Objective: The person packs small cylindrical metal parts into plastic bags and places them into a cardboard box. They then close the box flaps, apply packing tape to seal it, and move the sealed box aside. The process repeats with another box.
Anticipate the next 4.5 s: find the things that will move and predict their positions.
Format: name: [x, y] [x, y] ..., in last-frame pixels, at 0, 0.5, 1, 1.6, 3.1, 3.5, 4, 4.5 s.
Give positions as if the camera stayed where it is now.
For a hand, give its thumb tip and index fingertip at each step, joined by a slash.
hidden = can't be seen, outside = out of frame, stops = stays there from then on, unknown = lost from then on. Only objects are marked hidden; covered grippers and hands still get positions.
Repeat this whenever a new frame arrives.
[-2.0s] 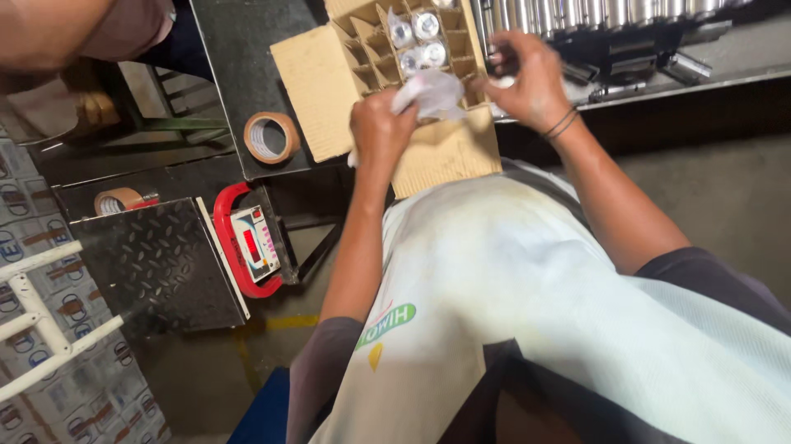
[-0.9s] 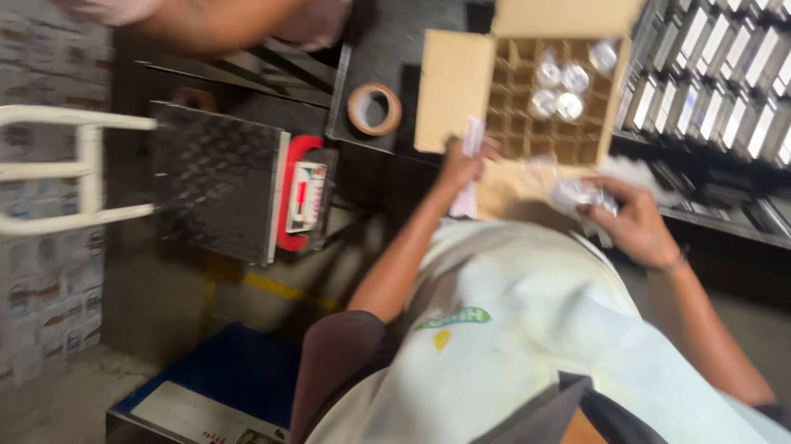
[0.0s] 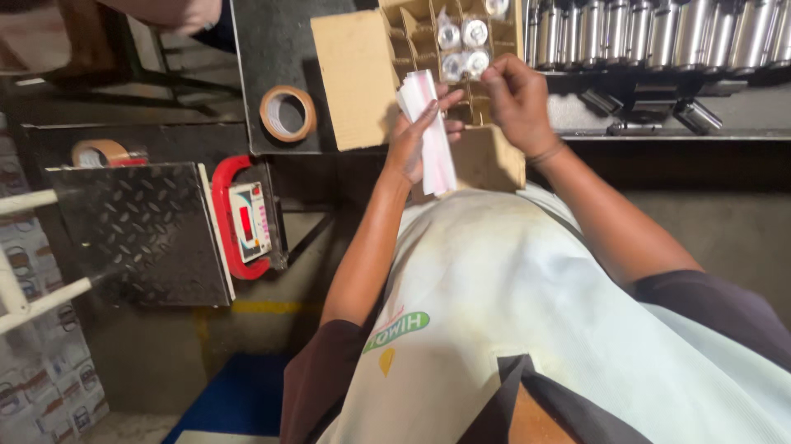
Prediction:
bundle of plastic bags with pink strip: [429, 131] [439, 99] [439, 102] [445, 133] [450, 95] [436, 101] [451, 124] [402, 149]
shiny metal cylinder: hidden hidden [586, 20] [469, 102] hidden hidden hidden hidden
clear plastic bag: hidden [494, 110] [471, 99] [463, 102] hidden hidden hidden hidden
shiny metal cylinder: hidden hidden hidden hidden hidden [598, 35] [481, 104] hidden
clear plastic bag: hidden hidden hidden hidden [470, 111] [472, 94] [474, 107] [446, 137]
left hand: [440, 109]/[449, 93] [472, 80]/[464, 96] [456, 103]/[451, 100] [474, 109]/[480, 105] [471, 93]/[466, 104] [454, 94]/[443, 105] [476, 100]/[480, 110] [414, 117]/[414, 131]
right hand: [468, 88]/[473, 90] [506, 93]/[517, 89] [565, 45]/[602, 36] [487, 101]/[482, 83] [492, 123]/[506, 88] [584, 51]/[615, 48] [499, 107]/[497, 80] [462, 150]/[453, 111]

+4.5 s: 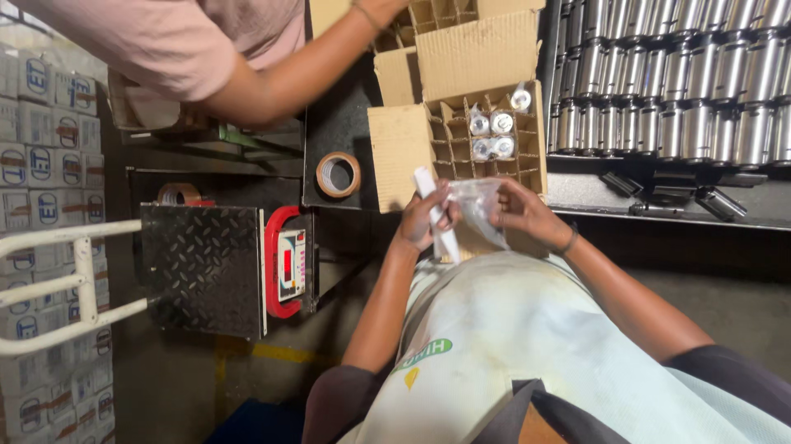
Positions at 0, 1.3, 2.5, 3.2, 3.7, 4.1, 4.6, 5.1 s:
bundle of plastic bags with pink strip: [436, 215] [486, 204] [483, 199] [490, 209] [490, 179] [513, 176] [445, 218] [461, 217]
shiny metal cylinder: hidden hidden hidden hidden [663, 132] [591, 181] [542, 203] [515, 190]
clear plastic bag: hidden [501, 176] [528, 193] [516, 178] [520, 168] [544, 164] [518, 184] [515, 190]
left hand: [449, 188]/[448, 200] [485, 172]/[491, 165] [497, 170]/[506, 181] [494, 179]/[498, 169] [506, 183]/[501, 180] [531, 176]/[526, 171] [454, 179]/[459, 187] [470, 194]/[476, 190]
right hand: [491, 220]/[484, 185] [519, 169]/[516, 170] [546, 197]/[540, 176] [524, 174]/[529, 177] [601, 164]/[638, 150] [621, 179]/[600, 196] [534, 212]/[542, 191] [498, 175]/[522, 163]

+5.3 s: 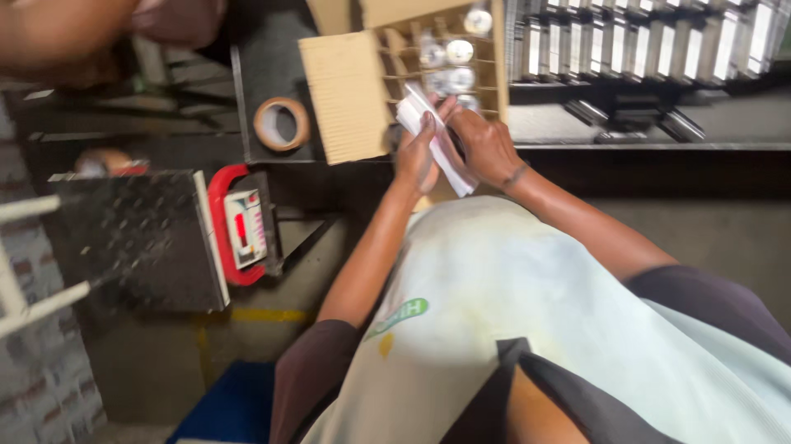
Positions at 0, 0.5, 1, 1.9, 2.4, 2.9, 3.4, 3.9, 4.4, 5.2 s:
bundle of plastic bags with pink strip: [433, 142] [440, 111] [452, 114] [410, 154] [466, 120] [429, 102] [434, 131] [419, 143] [398, 179] [431, 107]
shiny metal cylinder: hidden hidden [515, 111] [468, 114] hidden hidden hidden hidden hidden hidden
clear plastic bag: hidden [462, 93] [471, 78] [464, 105] hidden hidden hidden hidden hidden hidden
shiny metal cylinder: hidden hidden hidden hidden hidden outside [466, 109] [450, 118] [434, 124] hidden
clear plastic bag: hidden hidden hidden hidden [472, 107] [466, 89] [403, 123] [449, 124] [427, 116] hidden
left hand: [427, 111]/[436, 99] [464, 116]/[458, 118] [472, 105]/[471, 104] [423, 126]/[426, 116] [466, 110]/[465, 100] [445, 100]/[437, 102] [461, 117]/[466, 123] [431, 114]/[436, 113] [389, 138]/[394, 145] [450, 106]/[438, 106]
right hand: [448, 129]/[455, 115] [520, 111]/[537, 73] [532, 116]/[530, 117] [449, 97]/[456, 88] [475, 133]/[470, 101] outside/[548, 13] [472, 120]/[474, 94] [461, 110]/[451, 106] [426, 123]/[419, 108] [468, 119]/[473, 90]

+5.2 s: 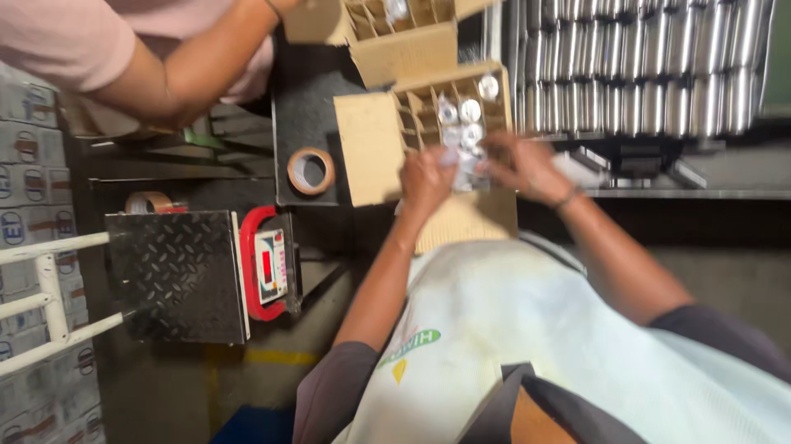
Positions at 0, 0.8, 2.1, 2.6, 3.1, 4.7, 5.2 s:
bundle of plastic bags with pink strip: [445, 158] [446, 161] [413, 205] hidden hidden hidden hidden
shiny metal cylinder: hidden [565, 49] [437, 141] hidden hidden hidden hidden
clear plastic bag: [465, 165] [475, 151] [436, 136] hidden hidden hidden hidden
shiny metal cylinder: hidden hidden hidden hidden [586, 47] [452, 147] hidden
clear plastic bag: hidden hidden hidden [462, 157] [446, 137] [451, 149] hidden
left hand: [462, 157]/[451, 157] [463, 152]/[452, 152] [404, 177]/[407, 174] [472, 165]/[464, 181] [440, 155]/[435, 165] [367, 206]/[383, 218] unknown
right hand: [478, 168]/[483, 143] [550, 60]/[571, 76] [433, 151]/[438, 132] [466, 177]/[462, 153] [560, 58]/[600, 51] [457, 150]/[440, 134] [480, 160]/[480, 129]

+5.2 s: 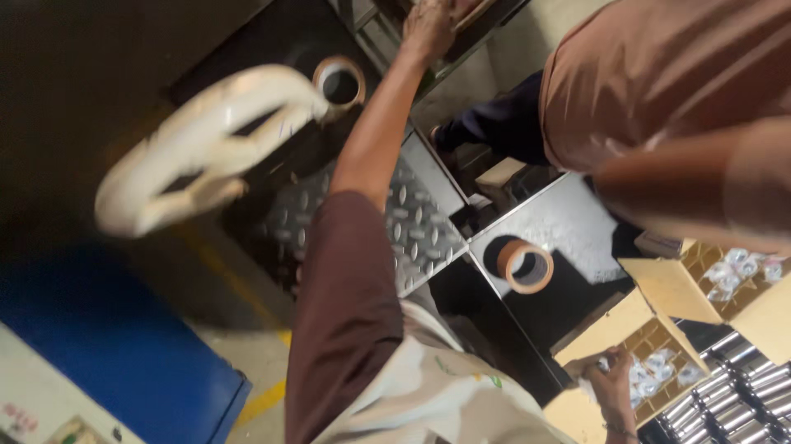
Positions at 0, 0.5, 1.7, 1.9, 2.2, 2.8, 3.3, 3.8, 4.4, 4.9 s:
thick stack of plastic bags with pink strip: hidden hidden [470, 123] [509, 313] [545, 372] [567, 413] [558, 395] [569, 395] [586, 435] [581, 414]
right hand: [589, 360]/[608, 341] [574, 361]/[618, 356] [564, 326]/[592, 314] [534, 356]/[581, 321] [541, 383]/[550, 358] [586, 435]/[592, 398] [578, 419]/[580, 405] [587, 418]/[596, 400] outside/[615, 426] [598, 429]/[616, 409]

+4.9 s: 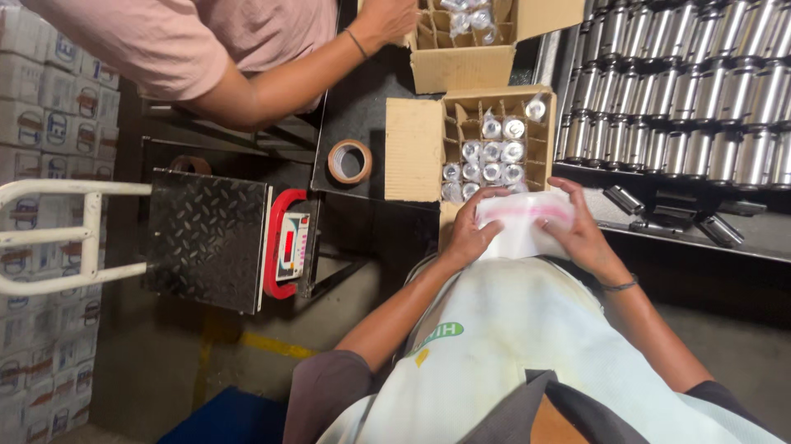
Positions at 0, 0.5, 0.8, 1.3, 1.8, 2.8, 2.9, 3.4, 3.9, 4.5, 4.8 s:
thick stack of plastic bags with pink strip: [522, 224] [530, 182] [511, 180] [510, 142] [528, 139] [531, 198] [517, 152] [529, 155] [440, 215] [433, 208] [468, 190]
shiny metal cylinder: hidden hidden hidden hidden hidden hidden hidden [644, 146] [490, 196] [468, 166] hidden
clear plastic bag: hidden hidden hidden hidden hidden [567, 201] [551, 156] [562, 157] [475, 186] [465, 163] hidden
left hand: [497, 227]/[501, 192] [483, 176]/[492, 148] [523, 142]/[533, 134] [555, 161]/[556, 152] [545, 129]/[543, 125] [559, 173]/[553, 169] [534, 163]/[526, 160] [542, 158]/[536, 148] [443, 175]/[448, 175] [436, 181]/[444, 176] [493, 164]/[493, 168]
right hand: [550, 223]/[554, 193] [551, 209]/[549, 201] [513, 217]/[516, 189] [493, 178]/[504, 143] [530, 162]/[524, 147] [578, 178]/[580, 153] [616, 159]/[644, 136] [668, 149]/[638, 162] [484, 173]/[476, 167] [451, 174]/[453, 158] [528, 176]/[536, 170]

